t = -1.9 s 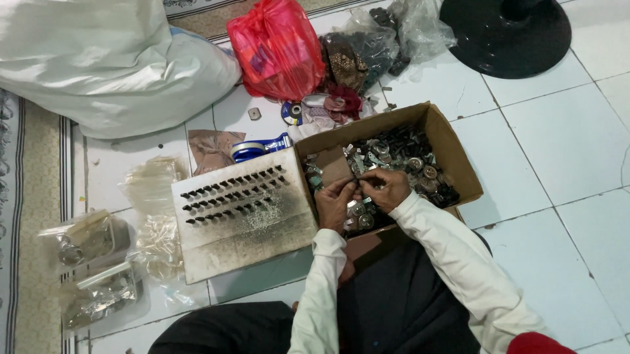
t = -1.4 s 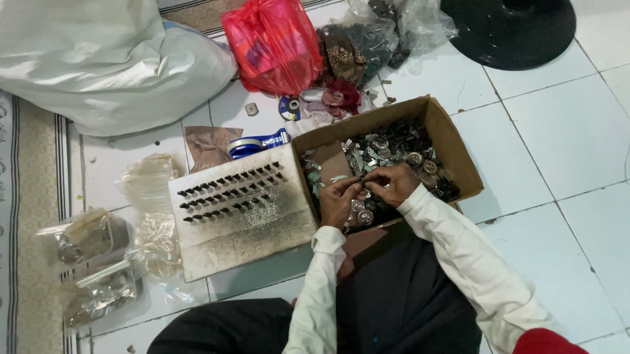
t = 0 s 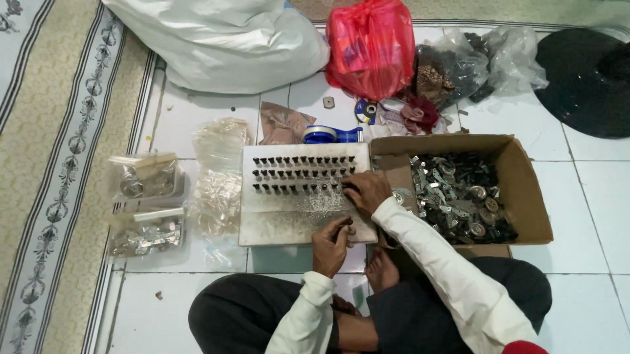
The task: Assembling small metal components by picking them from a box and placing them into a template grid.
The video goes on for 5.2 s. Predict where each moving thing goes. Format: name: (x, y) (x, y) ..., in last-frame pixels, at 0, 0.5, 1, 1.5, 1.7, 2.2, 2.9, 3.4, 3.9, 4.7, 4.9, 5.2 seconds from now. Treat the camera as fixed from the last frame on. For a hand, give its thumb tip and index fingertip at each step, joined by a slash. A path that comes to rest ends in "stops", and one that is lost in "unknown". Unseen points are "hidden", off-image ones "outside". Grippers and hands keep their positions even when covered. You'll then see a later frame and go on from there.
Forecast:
left hand: (346, 228)/(351, 220) (345, 227)/(350, 219) (345, 227)/(350, 218) (405, 217)/(410, 207) (425, 204)/(428, 194) (420, 202)/(421, 198) (419, 177)/(415, 173) (404, 173)/(398, 168) (406, 176)/(399, 171) (418, 179)/(419, 174) (422, 180)/(420, 173) (432, 183)/(428, 176)
right hand: (345, 190)/(344, 183) (343, 191)/(341, 183) (350, 190)/(348, 176) (466, 177)/(466, 169) (468, 193)/(467, 189) (467, 179)/(465, 173) (436, 175)/(433, 167) (422, 200)/(419, 198) (412, 209)/(420, 197) (443, 178)/(441, 171) (445, 179)/(443, 170) (441, 181)/(437, 173)

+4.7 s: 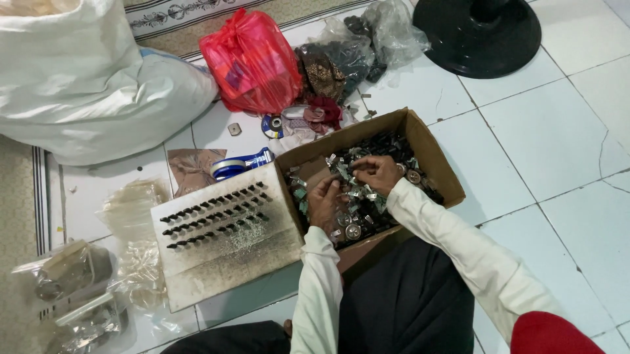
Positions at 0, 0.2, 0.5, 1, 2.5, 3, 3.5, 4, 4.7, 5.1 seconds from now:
small black metal component: (353, 169) (352, 169) (348, 175) (349, 177) (351, 177) (345, 183) (270, 210) (270, 208) (265, 213) (265, 213)
left hand: (336, 181)/(337, 175) (339, 181)/(337, 174) (346, 183)/(342, 176) (351, 185)/(344, 174) (348, 187)/(344, 176) (345, 191)/(343, 179) (266, 258)/(264, 246) (268, 255)/(267, 246) (269, 254)/(268, 245) (273, 255)/(270, 245)
right hand: (358, 173)/(354, 166) (358, 174)/(355, 166) (355, 178)/(350, 170) (356, 175)/(352, 168) (358, 180)/(353, 169) (347, 186)/(346, 179) (274, 211)/(272, 206) (274, 210)/(270, 204) (278, 210)/(272, 195) (357, 182)/(352, 170)

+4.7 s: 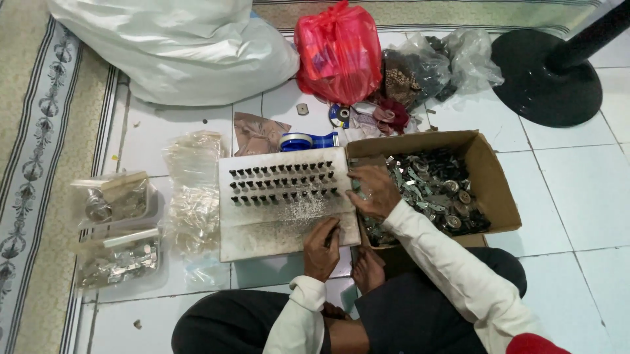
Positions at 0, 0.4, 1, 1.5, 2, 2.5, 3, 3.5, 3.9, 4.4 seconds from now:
left hand: (337, 229)/(340, 219) (340, 231)/(340, 221) (368, 240)/(370, 232) (385, 207)/(387, 199) (381, 211)/(379, 199) (399, 203)/(397, 190) (385, 196)/(384, 187) (397, 207)/(398, 197) (393, 204)/(394, 197) (391, 202)/(393, 196)
right hand: (348, 191)/(347, 176) (424, 185)/(422, 172) (416, 192)/(416, 186) (412, 202)/(408, 197) (392, 209)/(393, 204) (404, 202)/(400, 198) (397, 210)/(396, 206) (391, 212)/(391, 204) (408, 191)/(404, 185) (399, 197)/(398, 191)

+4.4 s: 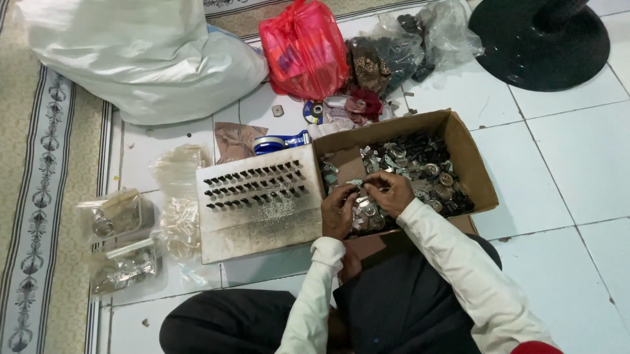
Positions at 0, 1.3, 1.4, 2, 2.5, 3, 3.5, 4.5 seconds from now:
small black metal component: (361, 185) (359, 184) (359, 184) (361, 191) (358, 188) (307, 198) (211, 214) (218, 217)
left hand: (355, 192)/(356, 186) (356, 192)/(352, 183) (357, 192)/(354, 184) (359, 196)/(359, 190) (354, 192)/(356, 183) (285, 226)/(283, 218) (216, 241)/(213, 236) (220, 244)/(214, 237)
right hand: (367, 186)/(365, 180) (364, 186)/(364, 181) (365, 186)/(363, 181) (368, 190)/(362, 188) (358, 193)/(356, 183) (306, 203)/(304, 195) (211, 218)/(205, 212) (229, 221)/(222, 209)

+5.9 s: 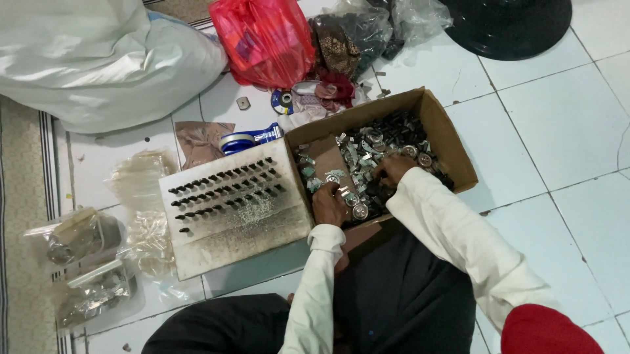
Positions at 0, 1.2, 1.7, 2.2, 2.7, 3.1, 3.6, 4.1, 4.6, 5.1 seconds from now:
small black metal component: hidden hidden hidden hidden hidden hidden (358, 138) (209, 233) (184, 234) (191, 231)
left hand: (337, 194)/(339, 189) (338, 195)/(341, 191) (340, 196)/(343, 192) (342, 195)/(344, 191) (343, 194)/(344, 191) (344, 194)/(346, 191) (336, 193)/(338, 187) (191, 269)/(187, 261) (194, 262)/(190, 254) (199, 261)/(194, 253)
right hand: (383, 180)/(378, 179) (379, 187)/(378, 183) (383, 160)/(382, 157) (380, 137)/(377, 127) (382, 131)/(376, 123) (377, 136)/(370, 131) (360, 139)/(360, 129) (214, 235)/(209, 227) (190, 236)/(185, 228) (200, 233)/(193, 221)

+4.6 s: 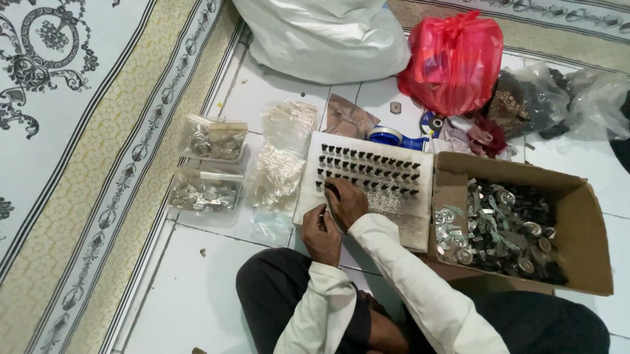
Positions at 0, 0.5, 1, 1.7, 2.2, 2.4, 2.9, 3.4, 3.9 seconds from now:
left hand: (325, 213)/(325, 205) (328, 214)/(328, 206) (381, 234)/(380, 225) (463, 237)/(462, 233) (466, 232)/(465, 222) (484, 235)/(475, 215) (465, 226)/(469, 215) (464, 229)/(463, 215) (468, 231)/(470, 219)
right hand: (326, 190)/(327, 181) (331, 192)/(333, 179) (418, 227)/(419, 218) (526, 201)/(527, 194) (539, 196)/(540, 195) (494, 217)/(491, 214) (475, 227)/(470, 225) (465, 227)/(466, 231) (481, 215)/(482, 211)

